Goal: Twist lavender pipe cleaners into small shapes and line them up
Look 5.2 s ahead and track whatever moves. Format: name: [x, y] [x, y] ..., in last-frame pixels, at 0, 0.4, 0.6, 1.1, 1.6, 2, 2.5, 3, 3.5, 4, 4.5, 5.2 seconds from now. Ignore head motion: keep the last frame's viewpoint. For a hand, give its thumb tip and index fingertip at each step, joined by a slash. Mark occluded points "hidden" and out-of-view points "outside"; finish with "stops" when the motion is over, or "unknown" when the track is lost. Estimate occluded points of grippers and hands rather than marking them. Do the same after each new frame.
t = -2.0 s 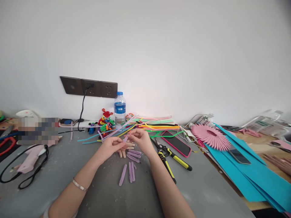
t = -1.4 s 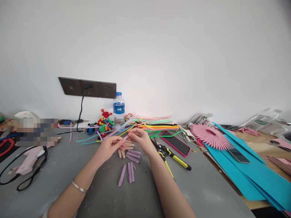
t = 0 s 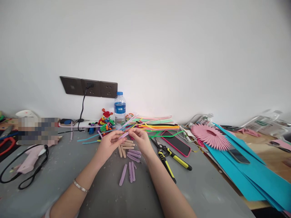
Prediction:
folded lavender pipe cleaner: [124, 135] [124, 135] [123, 136] [131, 146] [141, 149] [138, 150] stops
lavender pipe cleaner: hidden hidden hidden hidden hidden [121, 128] [119, 121] [132, 132] [141, 123] [130, 123] [137, 123] [141, 124]
left hand: [125, 138]/[124, 135] [124, 138]/[124, 135] [122, 138]/[123, 136] [129, 143]/[131, 143] [133, 147]/[139, 143] [114, 131]/[115, 127] [109, 129]/[110, 130] [120, 133]/[119, 128] [122, 134]/[121, 136] [127, 142]/[127, 145] [126, 141]/[126, 141] [123, 140]/[126, 141]
right hand: [129, 131]/[129, 134] [130, 132]/[129, 133] [130, 134]/[129, 134] [138, 126]/[135, 127] [140, 125]/[137, 126] [147, 123]/[144, 123] [139, 125]/[136, 126] [130, 130]/[130, 133] [130, 133]/[128, 132] [129, 134]/[129, 133] [131, 132]/[131, 135] [131, 131]/[132, 135]

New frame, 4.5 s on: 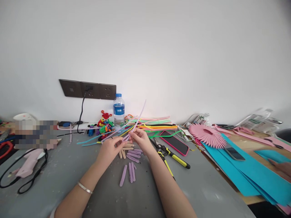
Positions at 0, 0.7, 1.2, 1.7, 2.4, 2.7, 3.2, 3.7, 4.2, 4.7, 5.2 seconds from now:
lavender pipe cleaner: [136, 124] [140, 125] [135, 135] [137, 137] [134, 128] [130, 130] [128, 134] [133, 132] [133, 133] [129, 131] [131, 141]
left hand: [126, 142]/[126, 142] [123, 141]/[126, 142] [123, 136]/[123, 137] [121, 135]/[120, 134] [124, 138]/[123, 138] [128, 144]/[125, 142] [130, 146]/[129, 150] [128, 144]/[129, 146] [125, 142]/[127, 144] [123, 135]/[122, 137] [122, 135]/[122, 134]
right hand: [130, 133]/[131, 135] [130, 132]/[132, 136] [129, 135]/[132, 137] [124, 136]/[126, 138] [126, 137]/[127, 139] [128, 139]/[127, 139] [129, 139]/[127, 137] [129, 136]/[129, 139] [129, 135]/[129, 137] [131, 132]/[130, 133] [125, 138]/[122, 139]

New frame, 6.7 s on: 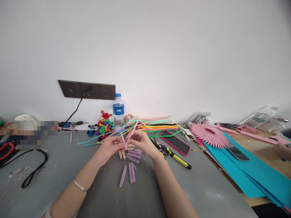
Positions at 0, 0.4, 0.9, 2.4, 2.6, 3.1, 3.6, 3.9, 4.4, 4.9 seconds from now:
lavender pipe cleaner: [129, 138] [129, 143] [130, 138] [130, 137] [129, 132] [125, 140] [123, 138] [124, 138] [128, 149] [127, 143]
left hand: [127, 144]/[122, 145] [130, 156]/[126, 154] [128, 147]/[126, 145] [126, 144]/[125, 146] [124, 138]/[123, 139] [122, 137]/[123, 136] [121, 136]/[121, 136] [126, 142]/[126, 142] [130, 155]/[129, 158] [129, 148]/[129, 152]
right hand: [127, 141]/[127, 140] [128, 145]/[127, 143] [128, 138]/[129, 136] [126, 140]/[127, 141] [129, 133]/[130, 135] [124, 140]/[123, 140] [124, 139]/[126, 140] [128, 138]/[129, 140] [128, 146]/[129, 144] [127, 141]/[129, 140]

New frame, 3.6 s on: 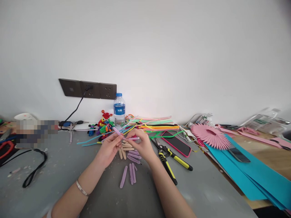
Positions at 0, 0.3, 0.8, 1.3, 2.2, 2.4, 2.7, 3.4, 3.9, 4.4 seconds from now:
lavender pipe cleaner: [124, 138] [125, 138] [129, 149] [128, 143] [122, 144] [122, 145] [123, 139] [125, 138] [126, 138] [139, 147]
left hand: [122, 136]/[122, 136] [127, 142]/[127, 142] [131, 155]/[130, 158] [130, 149]/[130, 153] [127, 139]/[124, 144] [127, 140]/[124, 144] [128, 142]/[125, 145] [124, 141]/[123, 138] [124, 139]/[123, 140] [132, 146]/[134, 146]
right hand: [125, 139]/[127, 140] [129, 138]/[130, 140] [130, 146]/[130, 144] [128, 141]/[130, 140] [126, 137]/[123, 137] [125, 138]/[121, 138] [125, 139]/[124, 138] [129, 135]/[129, 138] [135, 130]/[134, 126] [144, 125]/[142, 121]

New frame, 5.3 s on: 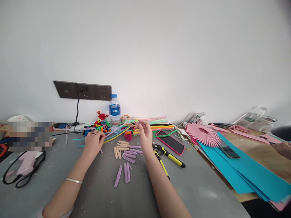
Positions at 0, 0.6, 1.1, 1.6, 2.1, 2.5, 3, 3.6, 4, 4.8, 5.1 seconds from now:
lavender pipe cleaner: [114, 130] [114, 124] [126, 134] [136, 124] [136, 125] [137, 125] [137, 126] [139, 133] [150, 128] stops
left hand: [103, 136]/[104, 138] [105, 133]/[106, 133] [120, 142]/[120, 150] [122, 146]/[125, 145] [122, 146]/[123, 146] [119, 142]/[120, 143] [115, 138]/[116, 139] [113, 137]/[115, 138] [115, 148]/[126, 140] [122, 156]/[128, 149] [119, 154]/[120, 151]
right hand: [140, 124]/[139, 122] [129, 129]/[128, 127] [123, 136]/[120, 139] [128, 129]/[126, 135] [128, 129]/[127, 135] [128, 130]/[126, 134] [127, 131]/[125, 134] [124, 135]/[124, 134] [138, 124]/[139, 126] stops

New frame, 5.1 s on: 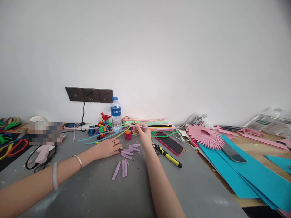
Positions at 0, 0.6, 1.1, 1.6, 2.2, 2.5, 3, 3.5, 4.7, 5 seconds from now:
lavender pipe cleaner: [148, 127] [147, 128] [147, 128] [147, 127] [146, 127] [142, 128] [132, 127] [128, 130] [128, 129] [133, 142]
bunch of folded lavender pipe cleaners: [124, 162] [124, 162] [125, 163] [130, 152] [135, 150] [128, 148] stops
left hand: [119, 151]/[120, 149] [105, 144]/[104, 145] [119, 185]/[137, 169] [141, 160]/[145, 150] [136, 141]/[139, 136] [124, 131]/[125, 130] [121, 137]/[123, 142] [119, 147]/[122, 152] [121, 139]/[119, 143] [118, 134]/[116, 139]
right hand: [136, 124]/[137, 126] [136, 124]/[137, 127] [136, 124]/[137, 127] [137, 124]/[138, 126] [136, 125]/[136, 127] [131, 128]/[131, 129] [123, 135]/[123, 137] [122, 139]/[122, 142] [120, 136]/[121, 137] [119, 136]/[120, 138]

